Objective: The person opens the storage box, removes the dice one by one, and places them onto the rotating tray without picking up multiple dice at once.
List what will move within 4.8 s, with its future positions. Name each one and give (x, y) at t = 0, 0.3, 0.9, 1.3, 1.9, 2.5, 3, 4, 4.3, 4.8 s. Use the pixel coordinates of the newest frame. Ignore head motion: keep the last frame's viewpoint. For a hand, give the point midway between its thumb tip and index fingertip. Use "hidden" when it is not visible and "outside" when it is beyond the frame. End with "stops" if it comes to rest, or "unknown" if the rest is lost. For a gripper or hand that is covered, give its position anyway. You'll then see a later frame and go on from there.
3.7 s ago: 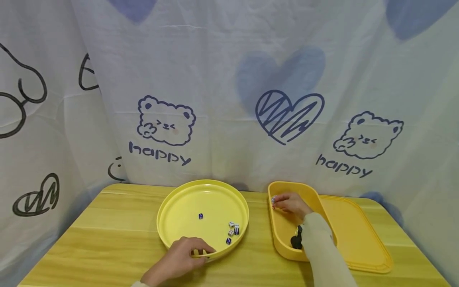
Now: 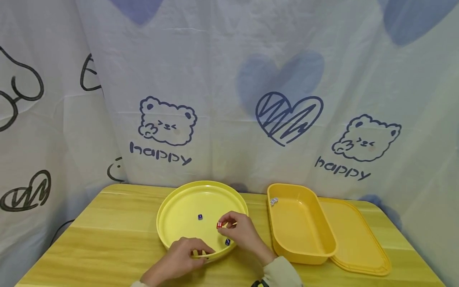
red die: (219, 225) (218, 225) (219, 237) stops
right hand: (218, 223) (217, 223) (218, 220) (218, 220) (233, 185) (263, 174) (272, 187) (267, 202) (268, 204) (272, 200)

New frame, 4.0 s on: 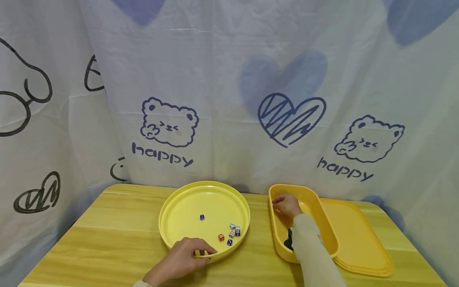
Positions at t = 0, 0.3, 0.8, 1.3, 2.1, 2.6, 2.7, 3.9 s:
white die: hidden hidden (278, 201) (275, 190) (245, 196) (229, 213) (227, 216) (226, 229)
right hand: (269, 202) (270, 204) (274, 201) (270, 189) (242, 196) (227, 211) (225, 214) (225, 215)

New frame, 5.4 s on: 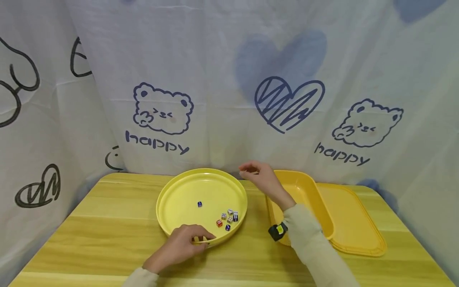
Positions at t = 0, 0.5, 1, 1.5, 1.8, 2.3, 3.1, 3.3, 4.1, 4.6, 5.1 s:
white die: (274, 188) (274, 188) (274, 188) (273, 188) (272, 189) (273, 186) (283, 177) (282, 175) (263, 182) (235, 211) (225, 219)
right hand: (238, 169) (264, 167) (273, 181) (271, 186) (268, 187) (269, 187) (277, 176) (277, 174) (259, 181) (233, 208) (224, 216)

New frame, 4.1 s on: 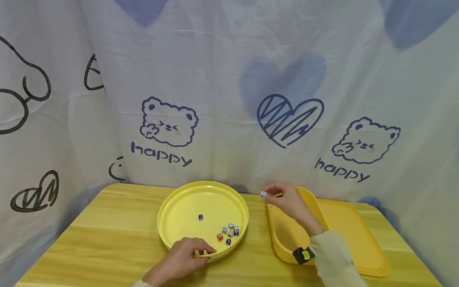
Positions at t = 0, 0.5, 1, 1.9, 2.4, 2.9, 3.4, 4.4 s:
white die: (264, 194) (236, 222) (226, 230) (222, 233) (220, 247) stops
right hand: (260, 193) (234, 219) (225, 227) (221, 231) (224, 225) (233, 206) (255, 181) (271, 190)

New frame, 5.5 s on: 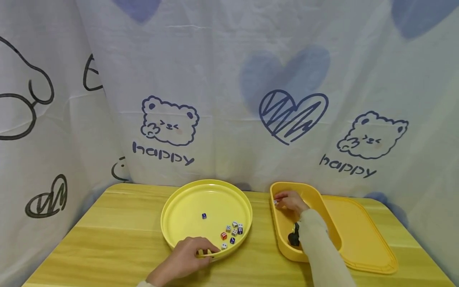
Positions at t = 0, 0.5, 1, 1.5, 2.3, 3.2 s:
white die: (276, 202) (276, 202) (277, 200) (283, 189) (247, 188) hidden
right hand: (272, 200) (271, 200) (273, 198) (276, 188) (245, 187) unknown

